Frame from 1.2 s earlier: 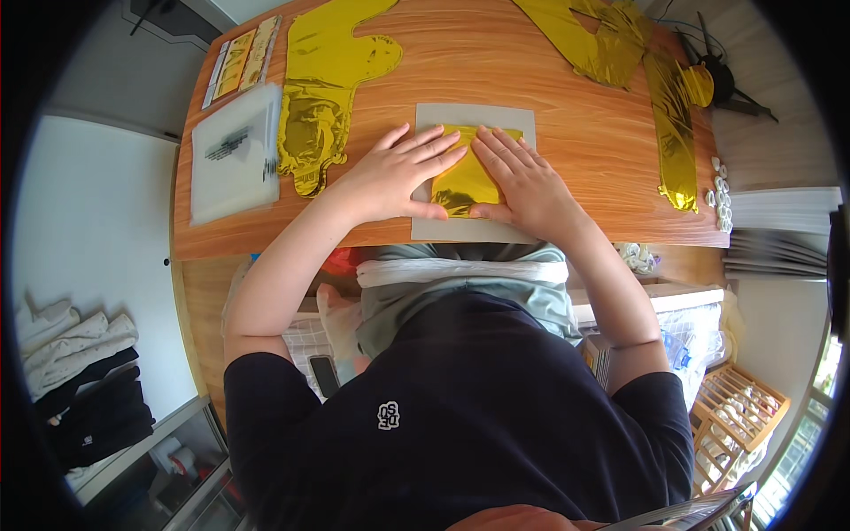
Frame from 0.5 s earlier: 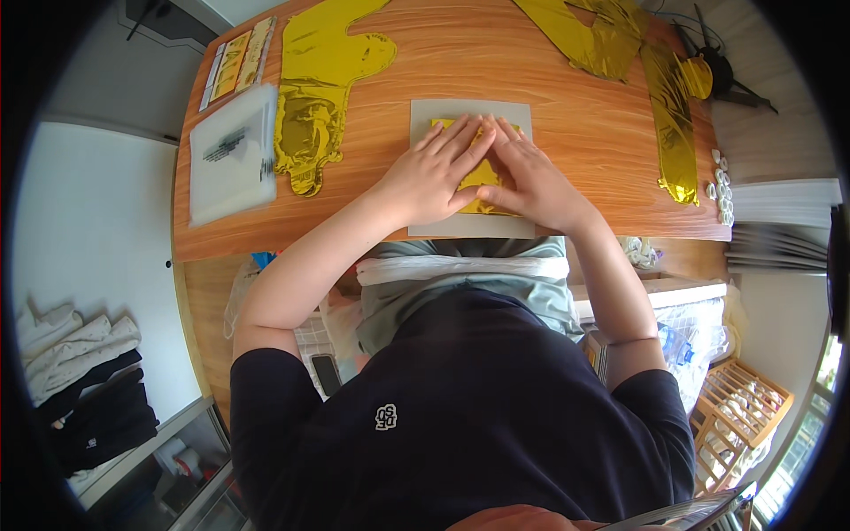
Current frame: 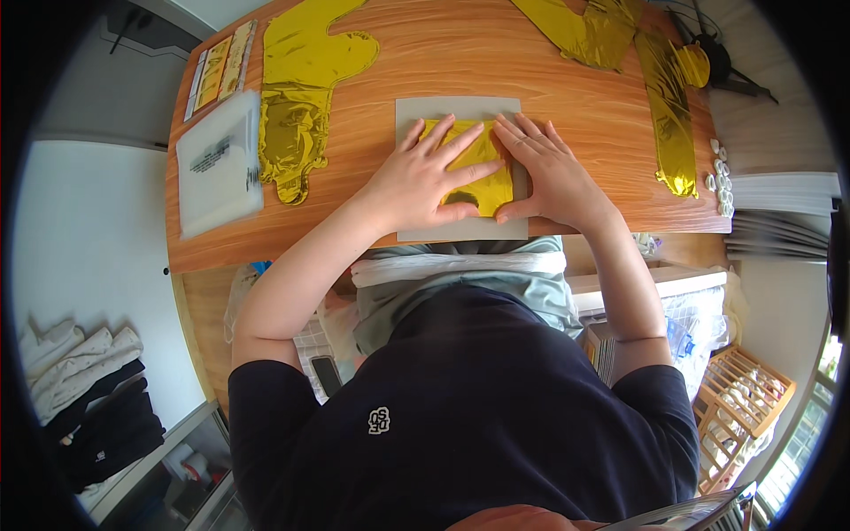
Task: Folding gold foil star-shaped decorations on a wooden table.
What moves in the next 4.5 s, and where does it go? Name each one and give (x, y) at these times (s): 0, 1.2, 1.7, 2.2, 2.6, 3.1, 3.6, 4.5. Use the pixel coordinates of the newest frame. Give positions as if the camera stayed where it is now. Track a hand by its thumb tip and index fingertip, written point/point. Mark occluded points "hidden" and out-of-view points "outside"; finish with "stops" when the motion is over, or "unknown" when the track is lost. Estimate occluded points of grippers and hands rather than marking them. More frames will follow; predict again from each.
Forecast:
left hand: (476, 212)/(498, 163) (478, 221)/(489, 160) (440, 213)/(433, 124) (432, 218)/(425, 120) (416, 227)/(422, 188) (409, 199)/(414, 179) (424, 177)/(407, 153) (411, 211)/(426, 140)
right hand: (497, 216)/(498, 123) (437, 190)/(475, 110) (434, 185)/(469, 117) (436, 194)/(447, 132) (433, 196)/(444, 132) (434, 192)/(447, 132) (426, 194)/(441, 130) (425, 216)/(440, 131)

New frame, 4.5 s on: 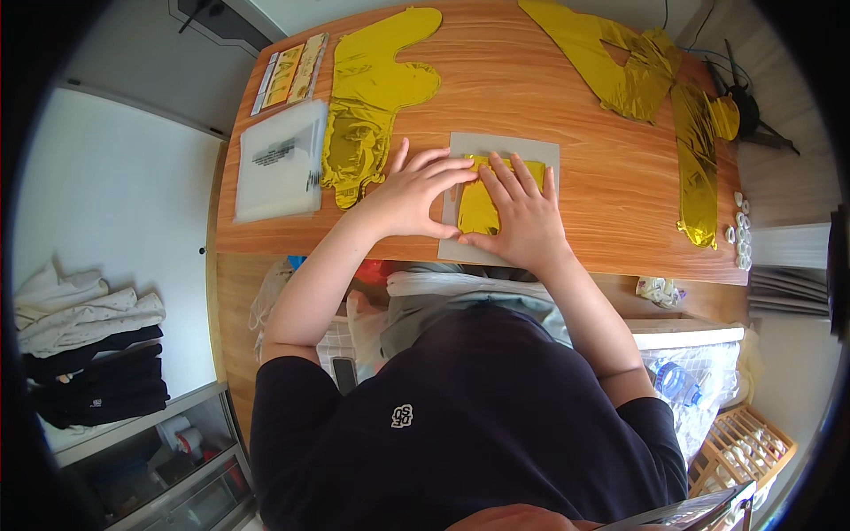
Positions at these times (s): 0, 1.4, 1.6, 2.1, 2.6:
clear plastic bag with black print: (280, 159) (280, 159) (280, 159) (277, 164) (257, 162)
left hand: (452, 234)/(473, 172) (278, 186)/(272, 176) (280, 184)/(275, 177) (290, 181)/(275, 159) (243, 173)/(240, 156)

